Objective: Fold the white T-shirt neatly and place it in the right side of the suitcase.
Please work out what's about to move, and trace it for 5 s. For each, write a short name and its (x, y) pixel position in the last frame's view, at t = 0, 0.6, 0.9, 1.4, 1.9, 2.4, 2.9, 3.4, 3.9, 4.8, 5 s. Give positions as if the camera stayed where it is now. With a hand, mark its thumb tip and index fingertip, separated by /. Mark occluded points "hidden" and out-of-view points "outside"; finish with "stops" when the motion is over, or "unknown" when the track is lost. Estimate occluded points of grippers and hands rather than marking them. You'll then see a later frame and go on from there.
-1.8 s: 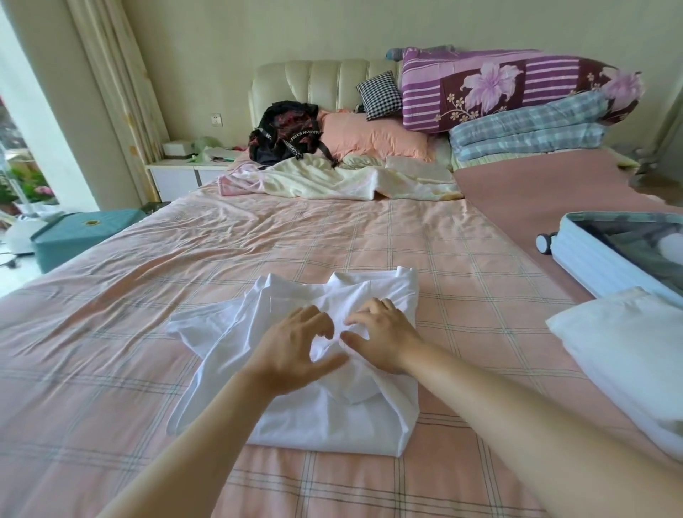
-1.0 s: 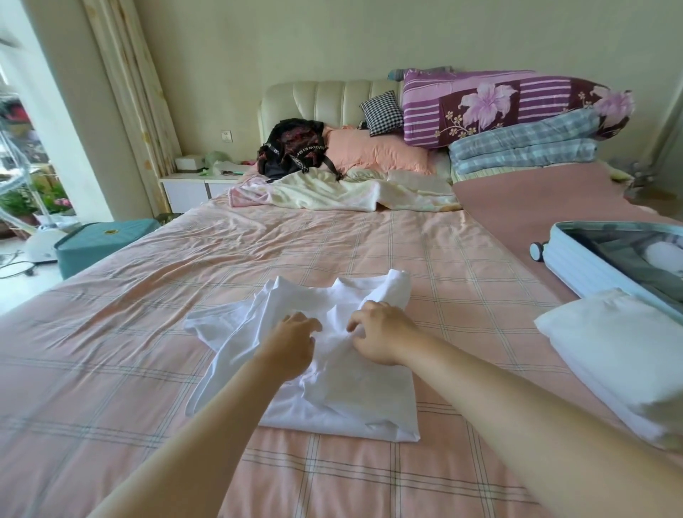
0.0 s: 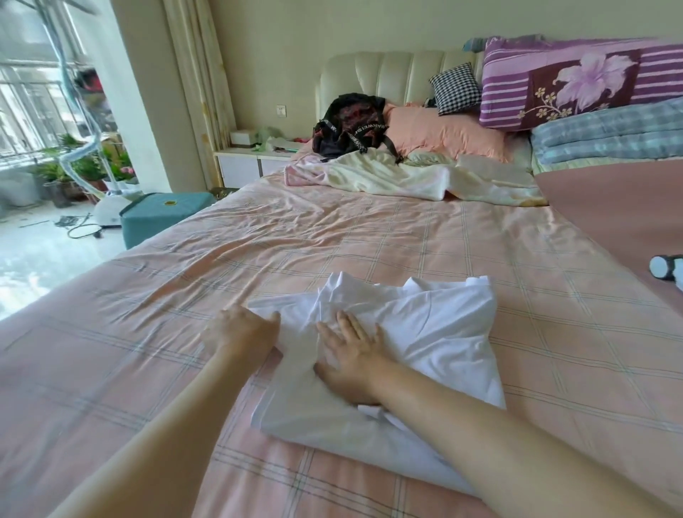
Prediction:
white T-shirt: (384, 374) (430, 387) (446, 391) (457, 395) (488, 418) (537, 465) (490, 425) (508, 426) (478, 356) (537, 365) (558, 414)
left hand: (270, 310)/(236, 315) (424, 262)/(431, 260) (385, 306)/(404, 307) (445, 419)/(423, 342) (419, 492)/(434, 408) (425, 393)/(441, 389) (433, 420)/(434, 391) (424, 407)/(423, 385) (434, 318)/(440, 296) (432, 345)/(463, 327) (435, 348)/(459, 323)
right hand: (315, 361)/(319, 319) (426, 250)/(422, 264) (465, 339)/(485, 315) (472, 357)/(439, 331) (473, 493)/(434, 399) (530, 396)/(557, 412) (498, 398)/(503, 364) (514, 411)/(536, 424) (490, 319)/(492, 301) (553, 393)/(528, 347) (552, 386)/(575, 412)

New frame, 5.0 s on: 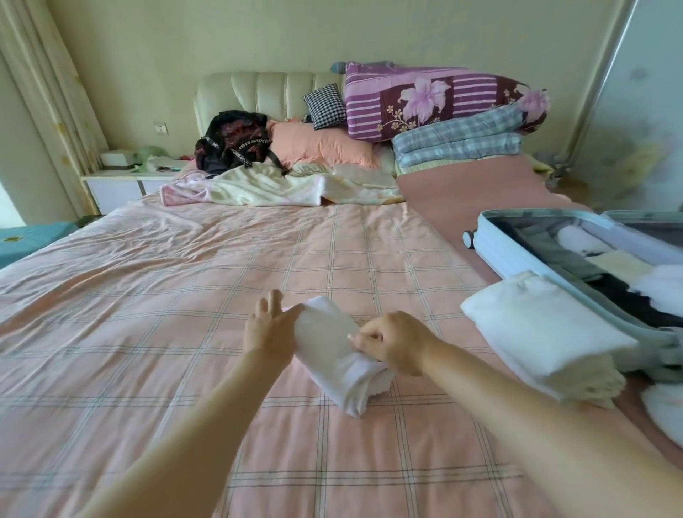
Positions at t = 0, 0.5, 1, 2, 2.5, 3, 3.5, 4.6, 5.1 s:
white T-shirt: (336, 355) (360, 346) (443, 358) (447, 380) stops
folded cream garment: (546, 326) (546, 326) (546, 326) (546, 326) hidden hidden hidden (539, 333) (530, 314)
gray zippered suitcase divider flap: (653, 230) (653, 230) (653, 230) (653, 230) (653, 230) outside outside (634, 268) (634, 268)
left hand: (282, 332)/(303, 307) (346, 327)/(330, 295) (445, 339)/(440, 307) (620, 171)/(616, 175) outside outside (661, 197)/(669, 194) (518, 302)/(503, 289) (504, 297)/(466, 283)
right hand: (352, 339)/(372, 354) (367, 343)/(372, 306) (453, 345)/(452, 332) outside/(671, 201) outside outside outside (526, 292)/(537, 297) (523, 292)/(533, 279)

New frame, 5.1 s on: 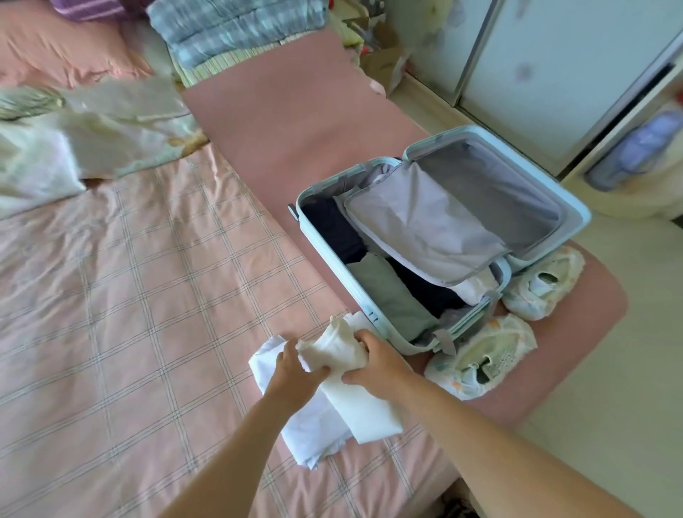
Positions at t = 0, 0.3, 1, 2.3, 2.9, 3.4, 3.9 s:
folded cream garment: (350, 379) (390, 289) (483, 147) (438, 171) (446, 176) stops
folded white garment: hidden (358, 374) (358, 374) (358, 374) (358, 374) (361, 357) (355, 356)
left hand: (330, 367)/(298, 340) (377, 277)/(368, 269) (458, 146)/(448, 134) (438, 176)/(431, 160) (366, 223)/(365, 217) (321, 355)/(324, 358) (368, 353)/(347, 351)
right hand: (341, 378)/(348, 347) (384, 281)/(391, 255) (491, 160)/(492, 147) (440, 186)/(441, 174) (397, 222)/(384, 222) (369, 365)/(375, 330) (376, 365)/(371, 337)

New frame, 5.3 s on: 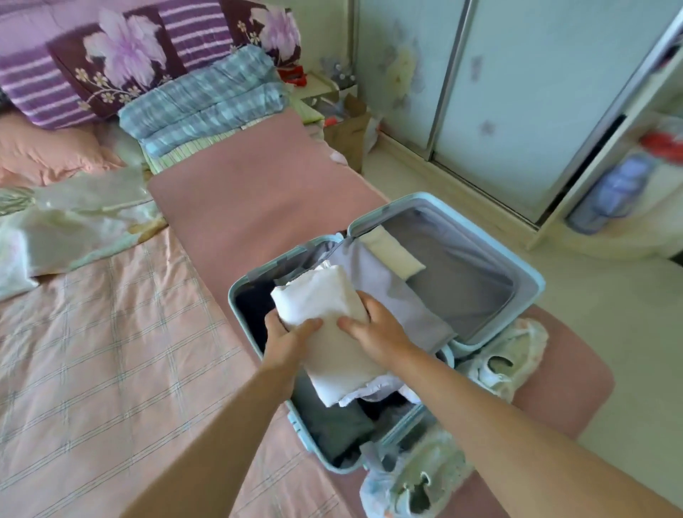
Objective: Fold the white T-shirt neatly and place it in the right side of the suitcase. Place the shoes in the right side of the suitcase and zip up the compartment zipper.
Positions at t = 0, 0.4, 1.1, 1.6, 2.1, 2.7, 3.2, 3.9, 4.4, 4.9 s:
white T-shirt: (368, 391) (452, 283) (429, 269) (438, 265) (447, 260) stops
folded white garment: (329, 333) (433, 234) (410, 240) (414, 230) (416, 231) stops
shoe in patterned cover: (504, 361) (504, 361) (504, 361) (504, 361) (504, 361) (504, 361) (507, 358) (489, 275) (468, 303) (478, 296)
left hand: (322, 318)/(296, 309) (432, 228)/(409, 224) (397, 230)/(386, 226) (390, 243)/(390, 222) (409, 254)/(390, 234) (475, 294)/(474, 285) (500, 363)/(487, 357) (458, 272)/(475, 269) (446, 289)/(450, 287) (467, 301)/(473, 296)
right hand: (336, 317)/(340, 298) (442, 228)/(443, 215) (419, 230)/(415, 220) (412, 256)/(408, 226) (416, 250)/(407, 226) (495, 304)/(488, 297) (500, 378)/(502, 375) (482, 294)/(497, 288) (457, 297)/(450, 267) (478, 303)/(471, 292)

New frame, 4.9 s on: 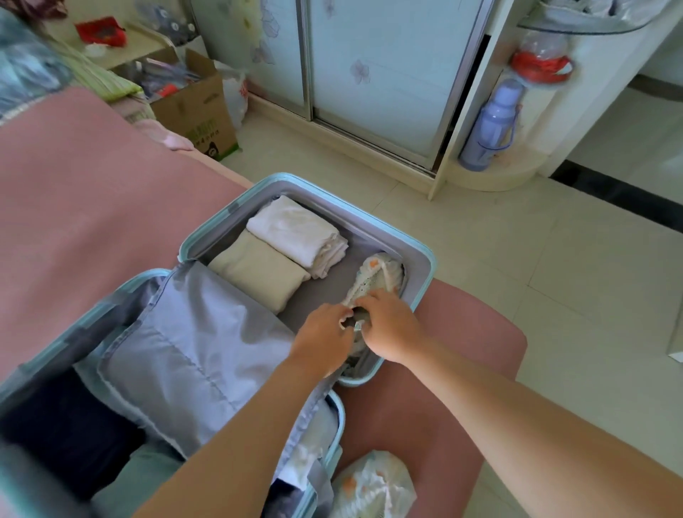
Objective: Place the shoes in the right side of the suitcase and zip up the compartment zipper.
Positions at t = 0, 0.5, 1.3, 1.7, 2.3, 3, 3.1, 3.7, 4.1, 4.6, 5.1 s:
shoe in patterned cover: (368, 299) (358, 310) stops
shoe in patterned cover: (371, 488) outside (391, 474) (342, 304) (330, 274) (335, 267) (338, 268) (327, 281) (320, 279) (315, 280) (315, 280)
left hand: (347, 325)/(355, 313) outside/(368, 488) (376, 423)/(366, 404) (334, 269)/(319, 264) (323, 323)/(312, 280) (329, 303)/(321, 278) (337, 304)/(344, 263) (326, 280)/(329, 258) (305, 280)/(312, 271) (279, 287)/(271, 254) (273, 273)/(252, 245)
right hand: (364, 319)/(354, 304) outside/(385, 443) (409, 390)/(427, 342) (352, 278)/(363, 261) (343, 273)/(372, 262) (358, 293)/(355, 298) (359, 304)/(347, 302) (338, 262)/(327, 251) (321, 255)/(324, 249) (298, 257)/(278, 226) (296, 254)/(305, 220)

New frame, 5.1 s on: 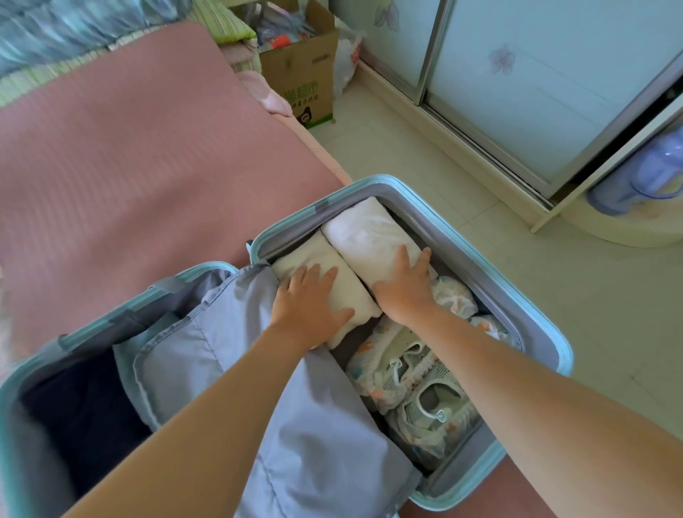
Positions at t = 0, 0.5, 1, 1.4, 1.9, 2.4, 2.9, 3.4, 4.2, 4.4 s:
gray zippered suitcase divider flap: (267, 406) (267, 406) (257, 406) (327, 384) (401, 334) (387, 312) (382, 317) (382, 317) (391, 327) (389, 318)
left hand: (351, 307)/(333, 261) (234, 479)/(239, 431) outside/(251, 473) (269, 359)/(269, 364) (358, 281)/(380, 248) (270, 274)/(257, 237) (272, 276)/(259, 239) (387, 436)/(400, 431) (448, 421)/(459, 399) (493, 374)/(504, 342)
right hand: (381, 286)/(403, 246) outside/(233, 458) outside (429, 375)/(411, 362) (433, 315)/(412, 266) (330, 282)/(322, 273) (314, 295)/(296, 276) (411, 470)/(422, 477) (498, 401)/(495, 406) (533, 347)/(534, 352)

